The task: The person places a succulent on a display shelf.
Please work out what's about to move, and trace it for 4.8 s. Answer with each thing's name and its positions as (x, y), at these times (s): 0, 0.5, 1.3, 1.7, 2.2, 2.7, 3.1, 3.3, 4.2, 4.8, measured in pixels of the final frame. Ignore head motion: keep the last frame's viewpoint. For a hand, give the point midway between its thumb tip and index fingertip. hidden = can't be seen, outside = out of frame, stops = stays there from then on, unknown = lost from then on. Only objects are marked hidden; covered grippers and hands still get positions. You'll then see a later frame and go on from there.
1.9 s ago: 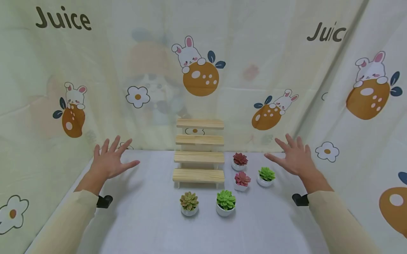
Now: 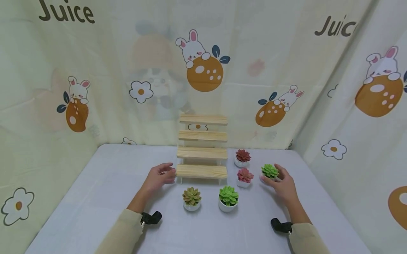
small green succulent in round white pot: (270, 174) (269, 174) (269, 174) (268, 173) (268, 171) (265, 163) (259, 155) (255, 153) (234, 140) (219, 128)
right hand: (273, 168) (273, 170) (273, 173) (273, 173) (272, 171) (268, 162) (262, 156) (258, 154) (238, 142) (224, 130)

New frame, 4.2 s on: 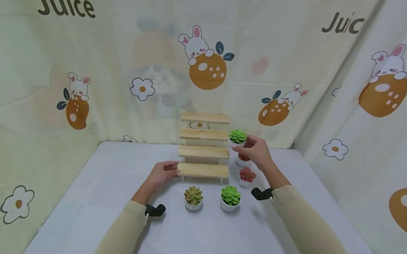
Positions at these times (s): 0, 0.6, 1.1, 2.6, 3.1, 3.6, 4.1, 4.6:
small green succulent in round white pot: (237, 139) (222, 127) (211, 117) (196, 109) stops
right hand: (241, 141) (227, 129) (215, 120) (202, 112) (202, 113) (212, 113) (230, 121) (242, 138)

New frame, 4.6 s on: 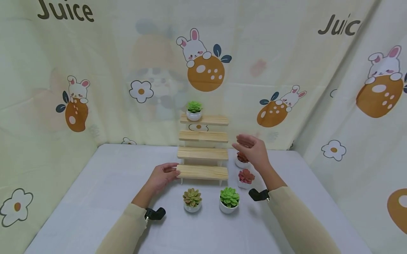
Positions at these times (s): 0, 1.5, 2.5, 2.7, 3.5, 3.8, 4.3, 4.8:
pink succulent in angular white pot: (245, 179) (245, 178) (246, 179) (245, 179) (243, 172) (242, 168) (239, 161) (236, 153)
right hand: (241, 139) (252, 174) (251, 177) (250, 177) (247, 171) (246, 167) (245, 161) (241, 153)

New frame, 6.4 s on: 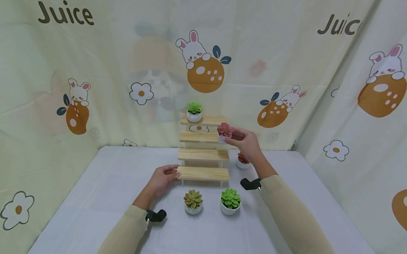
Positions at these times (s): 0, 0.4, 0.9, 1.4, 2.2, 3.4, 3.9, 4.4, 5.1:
pink succulent in angular white pot: (225, 133) (222, 126) (218, 118) (218, 114) stops
right hand: (232, 133) (229, 128) (225, 120) (225, 115) (224, 115) (229, 116) (237, 126) (244, 140) (250, 154)

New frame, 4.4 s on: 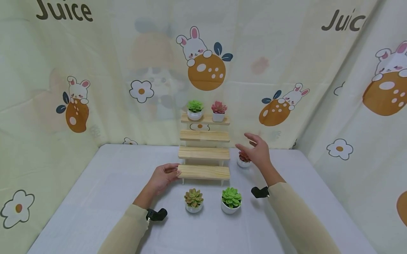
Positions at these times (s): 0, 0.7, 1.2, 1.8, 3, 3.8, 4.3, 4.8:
dark red succulent in round white pot: (244, 159) (244, 159) (246, 159) (246, 159) (248, 160) (249, 159) (247, 155) (240, 149)
right hand: (245, 139) (251, 153) (252, 156) (250, 157) (252, 160) (253, 158) (251, 155) (244, 148)

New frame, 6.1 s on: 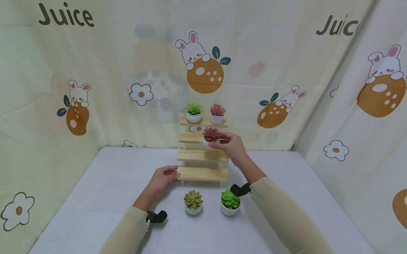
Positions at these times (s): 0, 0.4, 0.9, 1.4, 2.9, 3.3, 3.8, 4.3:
dark red succulent in round white pot: (211, 138) (205, 135) (197, 133) (194, 131) stops
right hand: (218, 138) (211, 135) (202, 133) (201, 132) (215, 138) (227, 146) (234, 172) (235, 189)

